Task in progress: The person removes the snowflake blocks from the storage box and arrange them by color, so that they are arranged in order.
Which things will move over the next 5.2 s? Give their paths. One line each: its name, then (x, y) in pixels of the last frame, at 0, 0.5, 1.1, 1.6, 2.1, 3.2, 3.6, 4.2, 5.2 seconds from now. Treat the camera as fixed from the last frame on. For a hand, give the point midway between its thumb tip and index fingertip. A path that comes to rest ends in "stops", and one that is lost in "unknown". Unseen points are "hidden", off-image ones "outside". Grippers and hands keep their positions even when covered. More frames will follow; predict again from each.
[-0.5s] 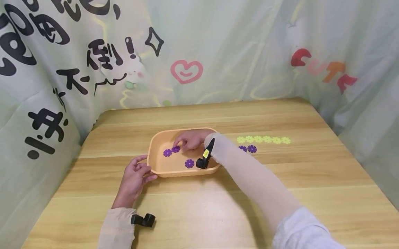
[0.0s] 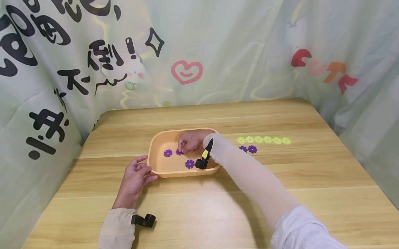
purple snowflake block: (179, 151) (181, 152) (184, 149) (191, 145) (195, 141) (214, 132) (227, 134) (242, 139) (259, 146)
right hand: (184, 153) (184, 154) (188, 153) (192, 149) (195, 144) (216, 134) (229, 135) (244, 141) (263, 148)

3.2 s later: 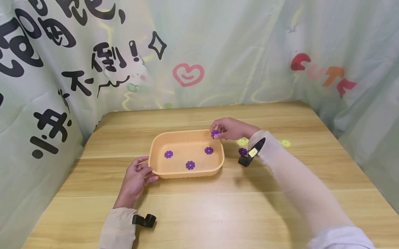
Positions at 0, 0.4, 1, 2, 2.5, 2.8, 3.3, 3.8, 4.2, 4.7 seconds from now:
purple snowflake block: (215, 133) (227, 136) (242, 141) (259, 148) (261, 149) stops
right hand: (216, 136) (229, 137) (244, 142) (263, 150) (265, 151) (266, 152) (266, 152) (261, 149) (248, 143) (227, 139)

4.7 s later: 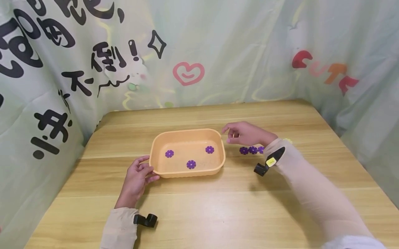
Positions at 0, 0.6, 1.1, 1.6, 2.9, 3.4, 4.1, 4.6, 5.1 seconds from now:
purple snowflake block: (170, 154) (170, 154) (170, 154) (170, 154) (170, 154) (172, 155) (174, 152) (181, 144) (193, 139)
right hand: (228, 139) (205, 140) (191, 145) (182, 148) (171, 158) (175, 159) (176, 156) (181, 148) (193, 142)

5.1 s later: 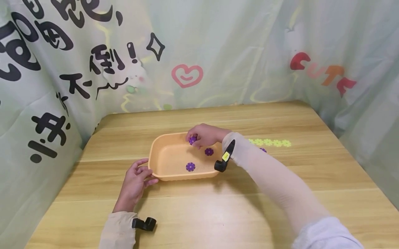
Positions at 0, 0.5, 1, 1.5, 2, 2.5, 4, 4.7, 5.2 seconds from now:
purple snowflake block: (193, 140) (206, 139) (225, 140) (246, 142) (261, 144) (271, 148) (270, 151) stops
right hand: (193, 144) (207, 141) (227, 142) (249, 144) (265, 145) (274, 150) (270, 149) (246, 140) (223, 138)

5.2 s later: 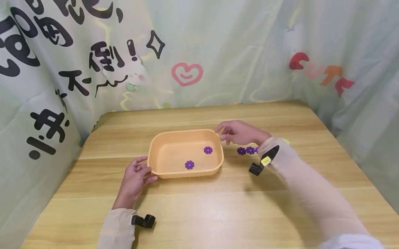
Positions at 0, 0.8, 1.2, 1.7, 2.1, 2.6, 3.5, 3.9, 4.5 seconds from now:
purple snowflake block: (208, 150) (207, 151) (194, 153) (188, 154) (188, 155) (189, 153) (193, 143) (200, 139) (220, 131)
right hand: (222, 136) (201, 143) (189, 147) (188, 150) (190, 155) (193, 155) (195, 146) (202, 141) (222, 133)

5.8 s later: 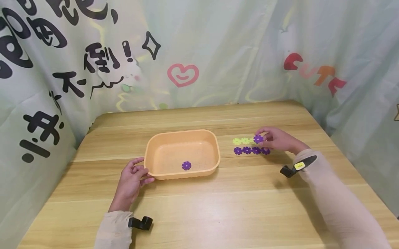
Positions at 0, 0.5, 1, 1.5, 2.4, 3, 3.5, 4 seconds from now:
purple snowflake block: (258, 139) (274, 145) (275, 148) stops
right hand: (262, 141) (277, 146) (278, 150) (278, 152) (259, 139) (218, 136) (191, 153) (188, 155)

